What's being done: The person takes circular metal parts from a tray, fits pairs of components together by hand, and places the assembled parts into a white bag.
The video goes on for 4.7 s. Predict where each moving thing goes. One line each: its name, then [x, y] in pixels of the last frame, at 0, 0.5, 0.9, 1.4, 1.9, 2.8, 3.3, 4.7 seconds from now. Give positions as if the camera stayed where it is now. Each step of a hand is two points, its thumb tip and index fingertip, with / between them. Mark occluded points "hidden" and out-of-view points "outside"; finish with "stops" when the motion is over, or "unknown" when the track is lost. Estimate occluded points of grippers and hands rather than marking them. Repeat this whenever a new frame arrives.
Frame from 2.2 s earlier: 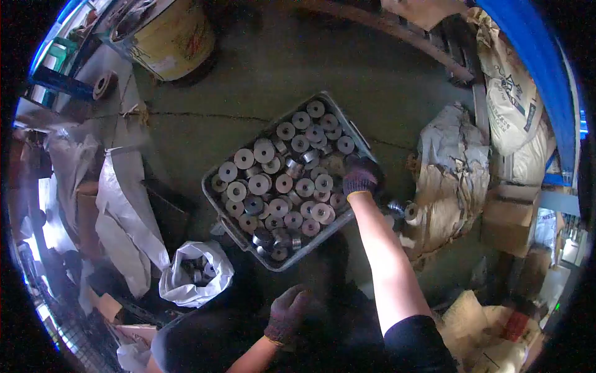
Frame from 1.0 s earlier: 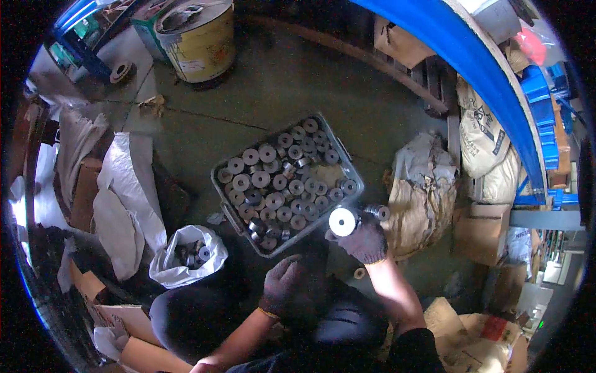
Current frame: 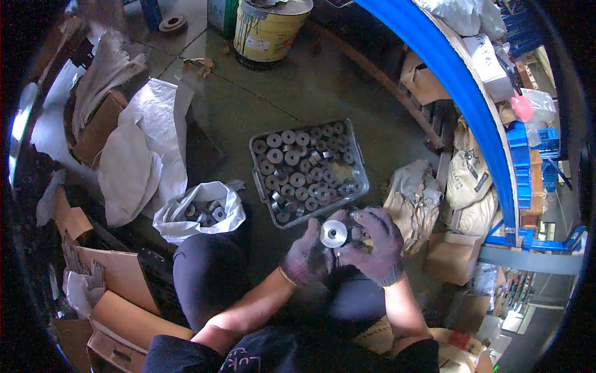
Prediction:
round metal disc with center hole: [333, 233] [356, 228] [339, 231] [335, 227] [342, 235] [339, 228] [342, 232] [343, 231]
left hand: [315, 220]/[347, 217] [324, 216]/[338, 222] [340, 229]/[333, 215] [337, 226]/[338, 218] [335, 225]/[337, 222] [328, 217]/[331, 210] [349, 248]/[340, 213] [345, 249]/[340, 213]
right hand: [342, 253]/[360, 218] [364, 216]/[348, 219] [348, 224]/[338, 219] [348, 221]/[336, 220] [344, 225]/[334, 221] [351, 216]/[338, 212] [347, 220]/[346, 221] [340, 239]/[339, 231]

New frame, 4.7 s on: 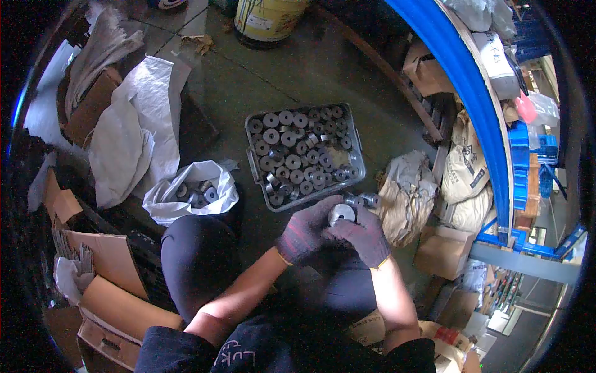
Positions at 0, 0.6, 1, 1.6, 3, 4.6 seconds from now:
round metal disc with center hole: [342, 216] [341, 219] [337, 224] hidden [343, 219] [374, 238]
left hand: [343, 235]/[339, 197] [343, 238]/[339, 203] [345, 238]/[339, 207] [343, 240]/[338, 209] [343, 239]/[339, 206] [320, 213]/[321, 210]
right hand: [338, 224]/[337, 216] [328, 217]/[338, 215] [332, 218]/[342, 203] [336, 208]/[339, 208] [358, 200]/[351, 197] [391, 219]/[381, 224]

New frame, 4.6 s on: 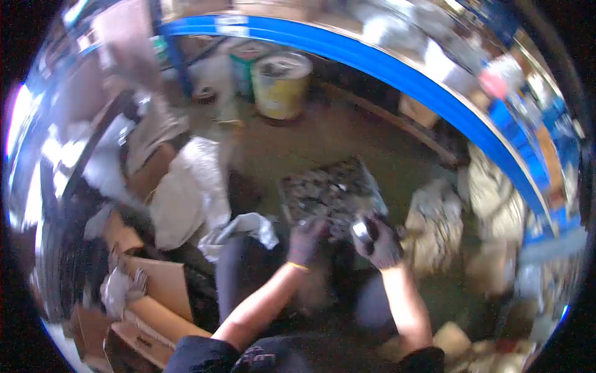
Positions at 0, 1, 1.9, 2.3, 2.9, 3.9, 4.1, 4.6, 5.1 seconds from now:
round metal disc with center hole: [361, 230] [425, 274] [378, 286] hidden hidden hidden hidden hidden hidden
round metal disc with center hole: hidden hidden hidden hidden hidden hidden hidden [367, 204] [375, 218]
round metal disc with center hole: hidden hidden hidden hidden hidden hidden hidden [371, 207] [382, 225]
round metal disc with center hole: hidden hidden hidden hidden hidden hidden hidden [374, 211] [387, 232]
left hand: [324, 223]/[326, 223] [343, 240]/[342, 236] [334, 243]/[336, 239] [336, 239]/[337, 238] [303, 189]/[298, 178] [283, 167]/[284, 174] [285, 169]/[286, 175] [291, 166]/[292, 174] [317, 201]/[319, 199]
right hand: [371, 214]/[363, 219] [428, 267]/[425, 265] [380, 284]/[382, 283] [383, 285]/[384, 286] [370, 209]/[368, 204] [366, 209]/[367, 210] [366, 209]/[368, 209] [368, 205]/[364, 206] [392, 210]/[371, 211]

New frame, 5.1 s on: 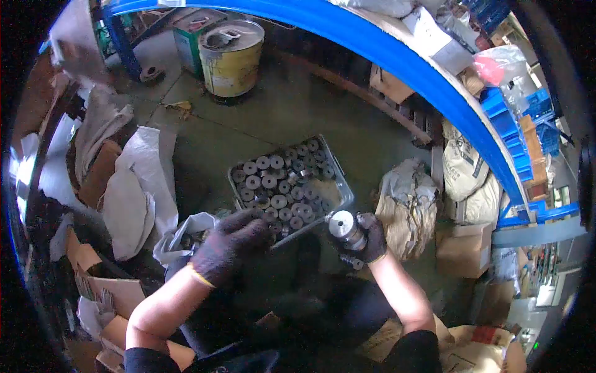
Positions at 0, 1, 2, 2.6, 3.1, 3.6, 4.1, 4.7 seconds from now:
round metal disc with center hole: [342, 225] [275, 248] hidden hidden [283, 270] [274, 267] [277, 267] [279, 266]
round metal disc with center hole: [350, 234] [315, 243] [335, 253] [318, 254] [298, 262] [289, 259] [293, 259] [294, 258]
round metal disc with center hole: [357, 242] [325, 255] hidden hidden [321, 266] [324, 245] [320, 243] [324, 239]
left hand: [261, 229]/[266, 220] [263, 231]/[289, 229] [285, 250]/[289, 244] [291, 251]/[304, 245] [286, 254]/[303, 244] [277, 253]/[296, 242] stops
right hand: [363, 216]/[337, 215] [327, 223]/[301, 235] [337, 269]/[327, 231] [311, 269]/[316, 222] [318, 247]/[310, 236] [338, 244]/[318, 233] [315, 251]/[316, 227] [333, 231]/[327, 224]

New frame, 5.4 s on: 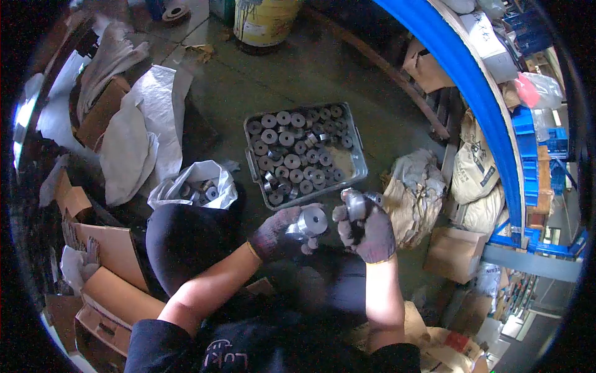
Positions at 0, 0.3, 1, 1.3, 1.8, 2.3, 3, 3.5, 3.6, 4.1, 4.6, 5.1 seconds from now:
round metal disc with center hole: [295, 230] [297, 231] [298, 242] [298, 246] hidden hidden [327, 215] [363, 261] hidden hidden hidden hidden
round metal disc with center hole: [313, 221] [311, 225] [353, 207] [335, 205] hidden hidden hidden hidden hidden hidden hidden hidden
round metal disc with center hole: [355, 206] [326, 215] [353, 197] [331, 197] [194, 182] hidden hidden hidden hidden hidden hidden hidden
left hand: [296, 209]/[318, 208] [298, 208]/[317, 217] [301, 216]/[306, 220] [304, 249]/[303, 238] [306, 246]/[304, 241] [298, 238]/[294, 232] [328, 224]/[330, 218] [323, 217]/[320, 211] [320, 220]/[316, 214] [305, 219]/[303, 216] [301, 234]/[305, 222] [302, 234]/[302, 222]
right hand: [362, 199]/[345, 197] [326, 216]/[326, 198] [370, 186]/[340, 194] [347, 186]/[325, 191] [193, 190]/[193, 172] [220, 168]/[217, 156] [329, 229]/[327, 209] [362, 261]/[368, 262] [344, 262]/[350, 264] [363, 253]/[375, 247] [329, 151]/[334, 149] [326, 155]/[330, 145]

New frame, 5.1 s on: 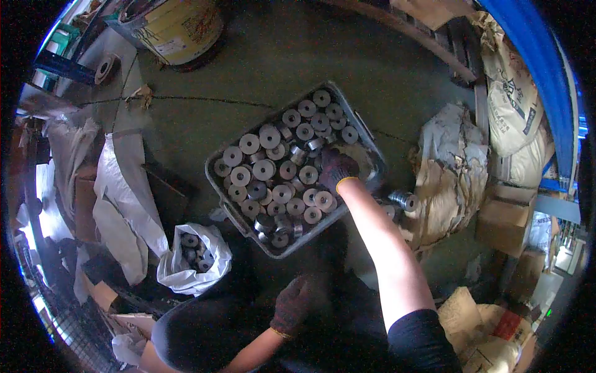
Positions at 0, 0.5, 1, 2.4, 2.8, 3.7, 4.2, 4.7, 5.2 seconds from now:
round metal disc with center hole: hidden hidden hidden [360, 330] [425, 285] [425, 319] [422, 360] outside [249, 371]
small stack of metal discs: hidden hidden hidden [373, 347] [423, 295] [425, 331] [424, 370] outside outside
left hand: [312, 295]/[309, 280] [313, 296]/[309, 283] [311, 296]/[310, 285] [302, 346]/[283, 314] [298, 304]/[294, 291] [299, 288]/[297, 275] [297, 352]/[299, 331] outside/[249, 369] [226, 342]/[246, 364]
right hand: [324, 169]/[327, 152] [323, 167]/[326, 151] [323, 158]/[326, 151] [364, 346]/[362, 316] [421, 290]/[422, 285] [397, 278]/[405, 274] [461, 342]/[424, 349] outside outside

